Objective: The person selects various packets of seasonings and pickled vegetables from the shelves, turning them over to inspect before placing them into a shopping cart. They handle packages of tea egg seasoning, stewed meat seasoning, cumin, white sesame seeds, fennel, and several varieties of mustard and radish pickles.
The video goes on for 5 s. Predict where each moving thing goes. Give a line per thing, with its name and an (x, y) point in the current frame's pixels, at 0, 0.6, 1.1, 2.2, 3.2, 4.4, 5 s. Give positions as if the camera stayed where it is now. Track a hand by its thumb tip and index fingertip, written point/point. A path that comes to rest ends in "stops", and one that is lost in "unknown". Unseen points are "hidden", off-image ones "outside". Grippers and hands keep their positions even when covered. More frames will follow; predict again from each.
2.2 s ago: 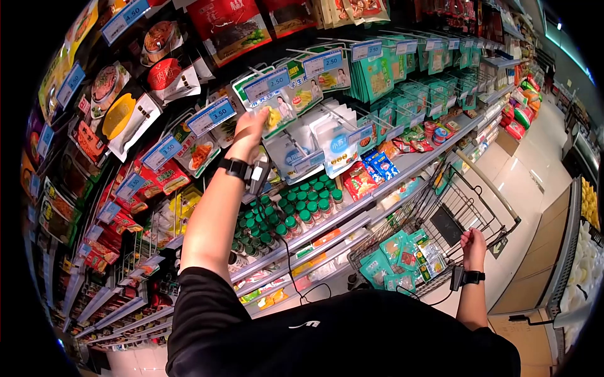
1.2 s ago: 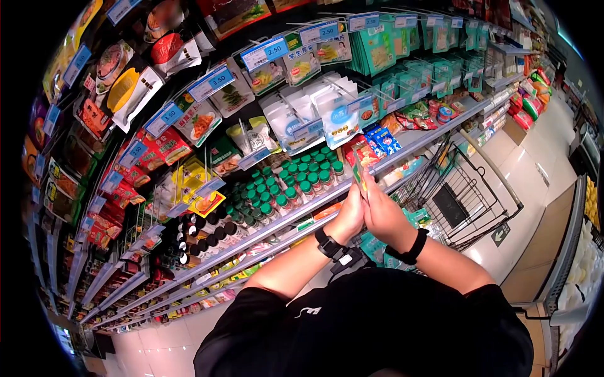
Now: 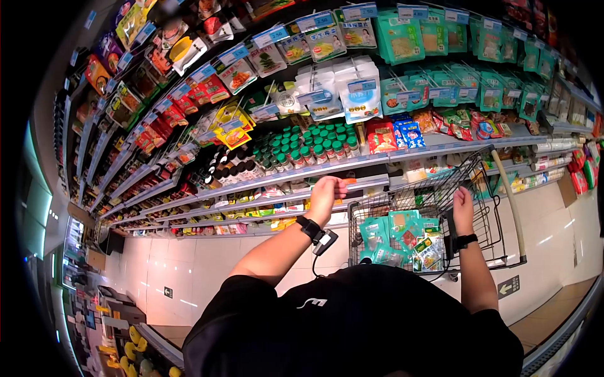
white spicy kelp slices packet: (266, 57) (266, 57) (266, 58) (261, 80) (382, 252) stops
left hand: (333, 178)/(340, 180) (236, 85)/(244, 80) (251, 66)/(250, 61) (239, 87)/(244, 82) (354, 228)/(352, 230) (256, 67)/(253, 62) (257, 60)/(261, 62)
right hand: (456, 193)/(459, 186) (299, 74)/(297, 62) (269, 58)/(280, 45) (252, 81)/(252, 79) (405, 230)/(412, 229) (267, 48)/(276, 48) (263, 56)/(270, 53)

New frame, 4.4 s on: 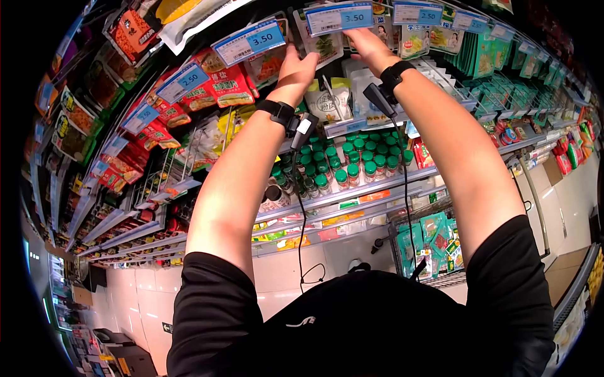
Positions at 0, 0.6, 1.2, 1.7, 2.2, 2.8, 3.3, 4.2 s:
white spicy kelp slices packet: (323, 41) (329, 40) (367, 70) (407, 165) (429, 227) (427, 262) stops
left hand: (317, 51)/(299, 42) (317, 40)/(316, 44) (355, 77)/(364, 74) (425, 191)/(435, 188) (448, 252)/(444, 254) (422, 177)/(417, 170) (263, 74)/(254, 67) (269, 67)/(265, 66)
right hand: (344, 24)/(344, 28) (334, 34)/(337, 33) (385, 65)/(375, 68) (454, 197)/(441, 194) (459, 244)/(457, 240) (499, 183)/(499, 165) (346, 39)/(330, 45) (285, 49)/(282, 50)

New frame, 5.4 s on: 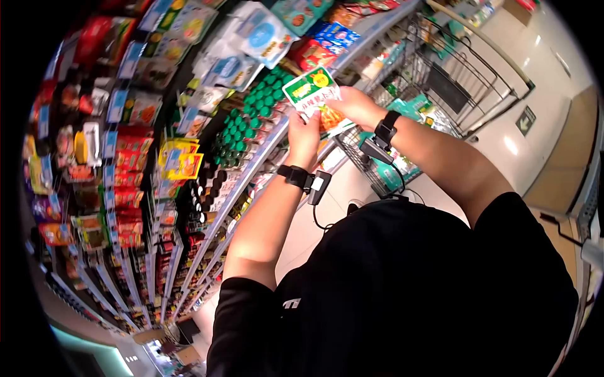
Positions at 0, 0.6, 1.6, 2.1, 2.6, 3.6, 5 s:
green and white spicy dried radish packet: (318, 100) (392, 129) (392, 129) (392, 129) (392, 129) hidden hidden
green and white spicy dried radish packet: (143, 107) (143, 107) (143, 107) (145, 108) (143, 109) (221, 109) (389, 130)
left hand: (318, 107)/(315, 106) (349, 103)/(337, 103) (140, 141)/(141, 133) (135, 131)/(139, 128) (132, 131)/(136, 129) (183, 141)/(183, 135) (275, 114)/(267, 105)
right hand: (327, 101)/(324, 98) (416, 83)/(430, 84) (127, 117)/(138, 102) (139, 100)/(145, 95) (136, 109)/(142, 100) (186, 127)/(187, 124) (305, 60)/(303, 57)

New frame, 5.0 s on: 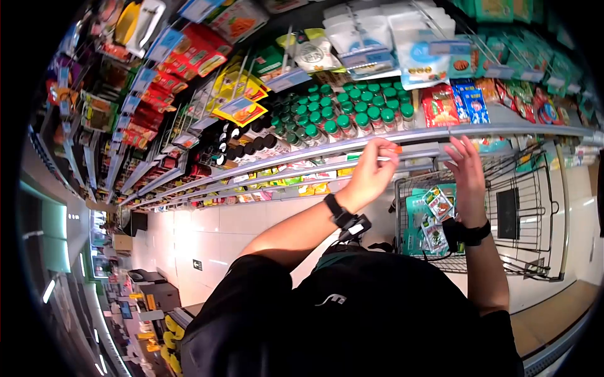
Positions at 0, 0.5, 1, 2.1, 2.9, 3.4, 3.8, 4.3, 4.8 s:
red pickled vegetable slices packet: (203, 49) (203, 49) (203, 49) (203, 74) (437, 167) (437, 219) (427, 231) stops
left hand: (392, 160)/(391, 144) (189, 109)/(194, 95) (160, 75)/(173, 66) (161, 98)/(165, 87) (419, 165)/(433, 166) (446, 216)/(451, 218) (425, 205)/(424, 207) (346, 147)/(363, 147) (161, 97)/(171, 78)
right hand: (472, 153)/(463, 134) (236, 80)/(239, 60) (189, 43)/(202, 35) (167, 90)/(170, 71) (458, 192)/(452, 179) (467, 237)/(465, 230) (484, 229)/(483, 226) (425, 139)/(413, 117) (191, 56)/(203, 44)

